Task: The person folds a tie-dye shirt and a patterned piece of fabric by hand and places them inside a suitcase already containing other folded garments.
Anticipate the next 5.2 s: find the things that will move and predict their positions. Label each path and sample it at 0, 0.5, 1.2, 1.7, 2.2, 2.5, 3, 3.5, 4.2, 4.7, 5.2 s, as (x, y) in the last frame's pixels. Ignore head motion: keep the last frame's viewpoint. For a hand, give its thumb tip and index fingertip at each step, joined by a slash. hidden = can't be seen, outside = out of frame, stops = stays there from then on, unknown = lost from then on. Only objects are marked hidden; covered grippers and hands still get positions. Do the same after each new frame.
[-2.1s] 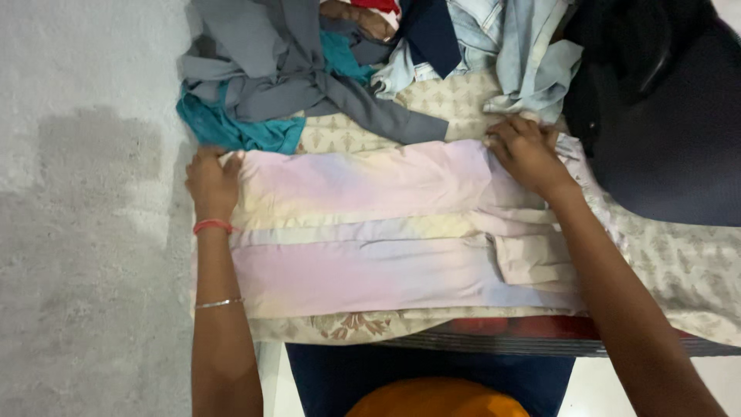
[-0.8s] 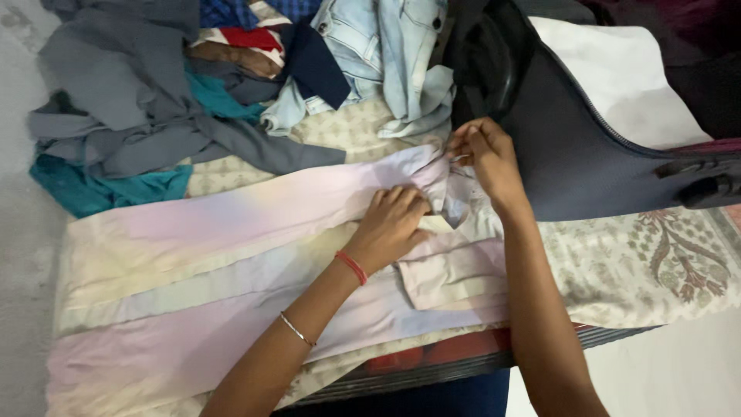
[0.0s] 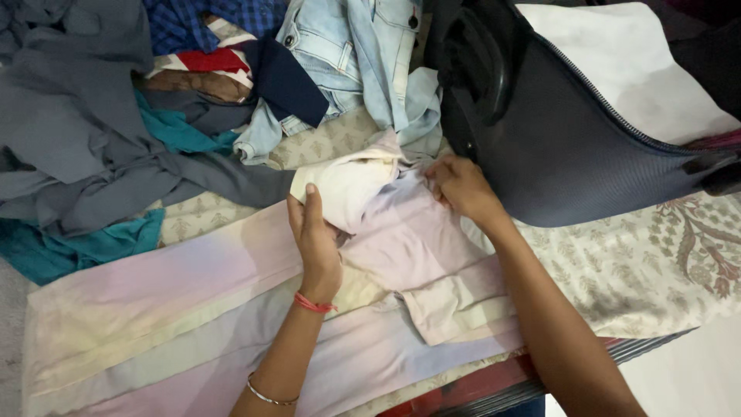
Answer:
pastel tie-dye shirt: (289, 307) (289, 297) (285, 299) (282, 295) (284, 317) (285, 320) (282, 330) (301, 319) (294, 329) (296, 334) (304, 327)
left hand: (309, 190)/(315, 177) (423, 270)/(424, 257) (427, 277)/(428, 267) (358, 211)/(356, 206) (313, 210)/(309, 207) (301, 291)/(288, 265) (163, 325)/(165, 313) (63, 391)/(81, 364) (109, 363)/(70, 341) outside outside
right hand: (436, 165)/(427, 175) (434, 139)/(416, 160) (452, 169)/(477, 158) (444, 166)/(440, 141) (410, 195)/(404, 182) (409, 312)/(404, 279) (414, 332)/(421, 306) (415, 221)/(438, 194) (336, 298)/(332, 243) (135, 401)/(144, 359) (69, 400)/(106, 334)

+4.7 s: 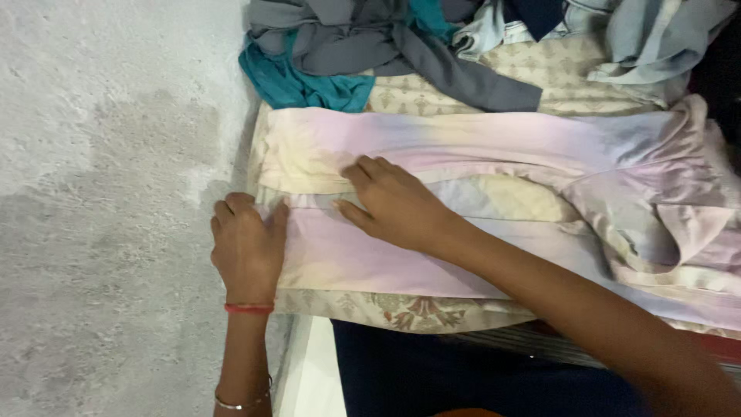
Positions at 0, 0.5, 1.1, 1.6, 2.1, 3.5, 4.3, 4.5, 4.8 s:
pastel tie-dye shirt: (492, 206) (496, 205) (527, 209) (574, 213) (585, 217) (484, 190) (476, 191) (476, 197) (483, 191)
left hand: (288, 206)/(250, 204) (305, 229)/(278, 224) (436, 246)/(430, 205) (546, 286)/(564, 267) (510, 265)/(500, 229) (332, 244)/(294, 226) (674, 182)/(638, 143) (642, 178)/(630, 165) (665, 195)/(662, 180)
right hand: (343, 207)/(350, 177) (272, 194)/(303, 152) (411, 93)/(419, 87) (522, 127)/(508, 110) (499, 170)/(525, 125) (340, 114)/(346, 106) (648, 91)/(656, 79) (644, 102)/(655, 78) (647, 98)/(652, 84)

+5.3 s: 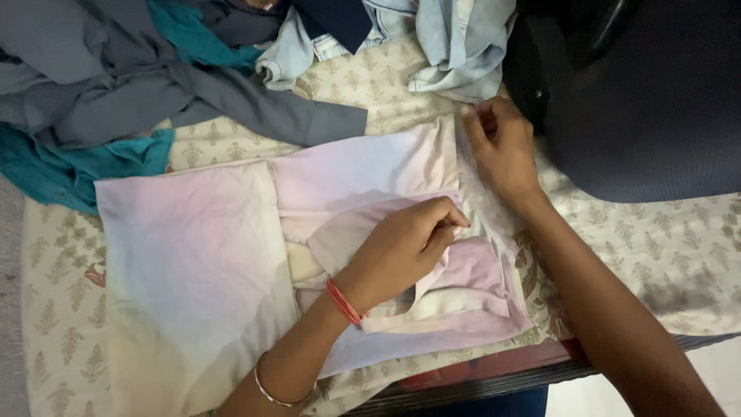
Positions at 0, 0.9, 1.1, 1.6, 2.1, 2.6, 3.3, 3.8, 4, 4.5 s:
pastel tie-dye shirt: (301, 255) (305, 264) (303, 272) (304, 277) (304, 269) (309, 270) (305, 274) (305, 274) (308, 274) (297, 273)
left hand: (454, 233)/(458, 228) (439, 259)/(409, 252) (455, 308)/(443, 286) (460, 311)/(457, 299) (433, 234)/(427, 215) (358, 228)/(348, 213) (402, 239)/(388, 206) (415, 254)/(401, 232) (437, 260)/(432, 234) (446, 247)/(444, 230)
right hand: (467, 117)/(473, 118) (443, 167)/(455, 162) (447, 161)/(457, 150) (470, 161)/(451, 152) (452, 237)/(455, 233) (450, 188)/(445, 186) (465, 224)/(468, 220) (479, 234)/(492, 233) (466, 165)/(476, 171) (448, 146)/(462, 147)

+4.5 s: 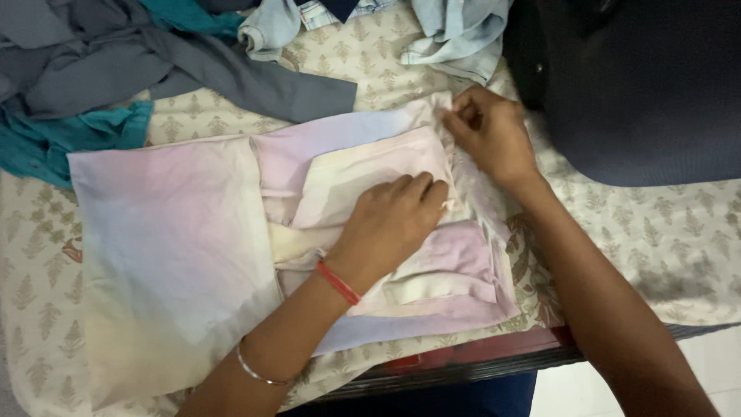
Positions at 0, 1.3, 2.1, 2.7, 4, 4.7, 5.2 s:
pastel tie-dye shirt: (287, 237) (294, 237) (292, 231) (301, 230) (344, 220) (399, 195) (396, 205)
left hand: (438, 213)/(435, 195) (295, 293)/(258, 275) (253, 290)/(216, 258) (152, 329)/(49, 312) (378, 340)/(382, 313) (499, 292)/(501, 285) (502, 303)/(499, 286)
right hand: (444, 112)/(458, 113) (289, 184)/(293, 171) (217, 177)/(205, 127) (108, 197)/(172, 166) (335, 86)/(327, 105) (446, 87)/(449, 97) (448, 86)/(466, 69)

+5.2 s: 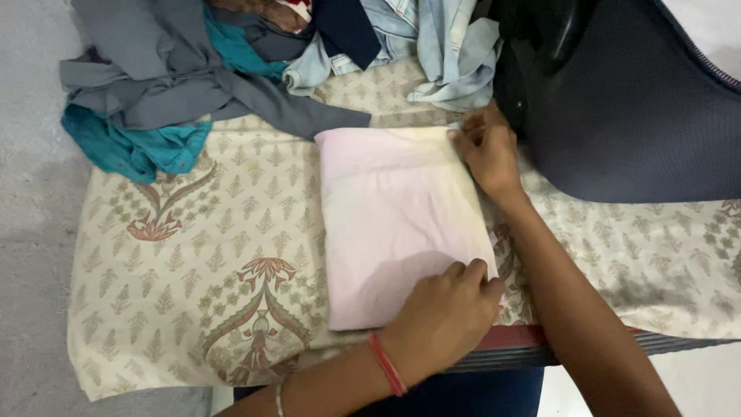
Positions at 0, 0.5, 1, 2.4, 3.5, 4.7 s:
pastel tie-dye shirt: (403, 226) (399, 223) (395, 217) (401, 229) (401, 229) (405, 198)
left hand: (488, 308)/(486, 293) (485, 345)/(496, 269) (450, 324)/(471, 261) (355, 181)/(328, 140) (384, 267)/(366, 216) (340, 279)/(349, 261)
right hand: (450, 132)/(464, 119) (404, 152)/(397, 124) (364, 152)/(367, 131) (403, 165)/(424, 128) (414, 259)/(418, 209) (396, 128)/(419, 127)

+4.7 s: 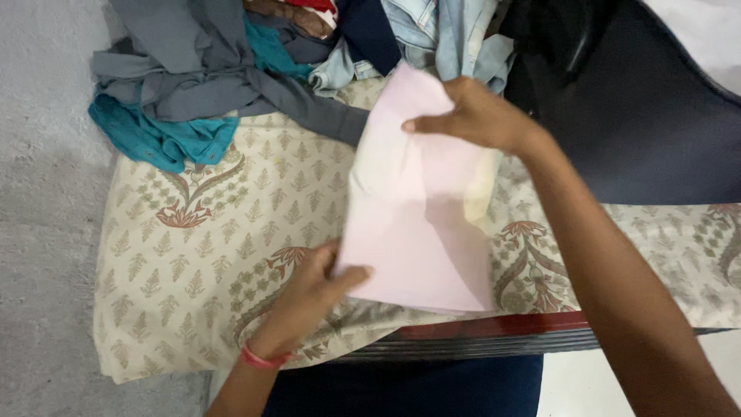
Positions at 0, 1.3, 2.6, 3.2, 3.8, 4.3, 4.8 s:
pastel tie-dye shirt: (423, 197) (394, 203) (393, 208) (392, 210) (395, 206) (447, 170) (669, 26)
left hand: (371, 269)/(374, 254) (315, 241)/(298, 207) (374, 195)/(356, 153) (321, 203)/(288, 190) (336, 199)/(328, 173) (386, 153)/(383, 116) outside
right hand: (416, 133)/(435, 132) (468, 212)/(480, 172) (410, 176)/(425, 133) (446, 189)/(483, 169) (451, 183)/(459, 160) (505, 134)/(489, 102) outside

